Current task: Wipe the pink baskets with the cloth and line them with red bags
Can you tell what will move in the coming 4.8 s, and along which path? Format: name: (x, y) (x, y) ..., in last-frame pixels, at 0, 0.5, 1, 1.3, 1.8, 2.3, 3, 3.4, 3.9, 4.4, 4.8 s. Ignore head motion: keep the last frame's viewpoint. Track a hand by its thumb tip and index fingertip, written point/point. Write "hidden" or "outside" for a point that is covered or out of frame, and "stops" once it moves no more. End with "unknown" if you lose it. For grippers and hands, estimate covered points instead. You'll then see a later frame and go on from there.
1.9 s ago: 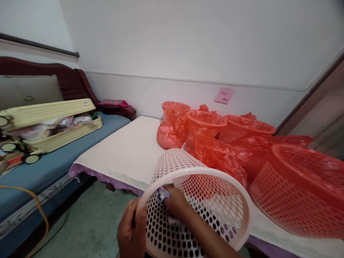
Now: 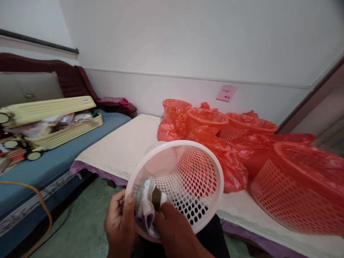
pale pink perforated basket: (173, 187) (179, 193) (178, 193) (174, 191) (175, 186) (183, 197) (185, 195) (186, 195) (182, 194) (183, 191) (173, 182)
striped cleaning cloth: (151, 204) (158, 187) (158, 187) (155, 212) (159, 205) (169, 199) (173, 179) (170, 180) (164, 212) (171, 215) (158, 206)
left hand: (132, 193)/(129, 191) (138, 200)/(137, 197) (138, 205)/(138, 200) (132, 190)/(131, 187) (140, 176)/(138, 175) (139, 191)/(139, 185) (145, 195)/(146, 188) (145, 195)/(148, 188) (139, 187)/(142, 180) (143, 176)/(146, 173) (136, 186)/(134, 185)
right hand: (156, 224)/(149, 216) (157, 193)/(151, 182) (158, 190)/(152, 181) (165, 242)/(153, 229) (162, 229)/(154, 213) (174, 213)/(166, 210) (175, 185)/(171, 182) (174, 190)/(170, 185) (171, 237)/(161, 226) (169, 232)/(165, 222) (155, 227)/(152, 213)

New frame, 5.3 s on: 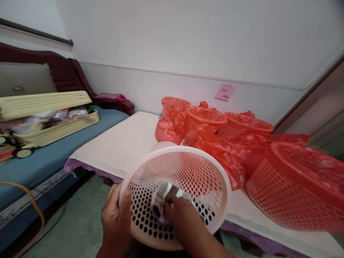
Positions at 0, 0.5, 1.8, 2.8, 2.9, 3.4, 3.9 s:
pale pink perforated basket: (174, 193) (187, 196) (179, 184) (191, 199) (194, 200) (189, 198) (186, 200)
striped cleaning cloth: (168, 198) (164, 182) (159, 202) (176, 182) (171, 188) (181, 168) (192, 194)
left hand: (128, 189)/(130, 181) (149, 191)/(151, 180) (139, 186)/(138, 178) (156, 196)/(157, 182) (158, 195)/(159, 182) (154, 191)/(156, 180) (146, 186)/(147, 178)
right hand: (172, 211)/(167, 211) (169, 193)/(163, 187) (160, 230)/(155, 211) (183, 194)/(177, 187) (175, 196)/(167, 189) (188, 176)/(184, 171) (195, 203)/(193, 205)

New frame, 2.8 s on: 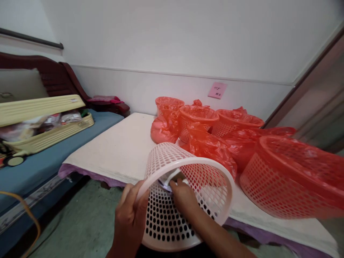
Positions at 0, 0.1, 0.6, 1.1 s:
striped cleaning cloth: (171, 180) (166, 187) (175, 167) (185, 191)
left hand: (146, 194)/(147, 181) (148, 193)/(149, 181) (144, 190)/(147, 179) (136, 186)/(138, 177)
right hand: (177, 191)/(172, 186) (169, 194)/(162, 188) (181, 174)/(178, 169) (187, 199)/(186, 201)

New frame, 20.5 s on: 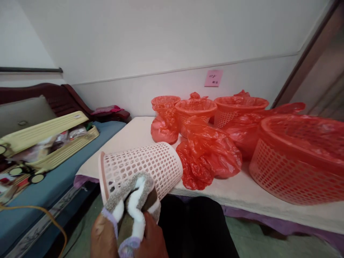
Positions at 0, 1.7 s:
striped cleaning cloth: (133, 211) (153, 199)
right hand: (132, 222)/(129, 227) (142, 228)/(146, 212)

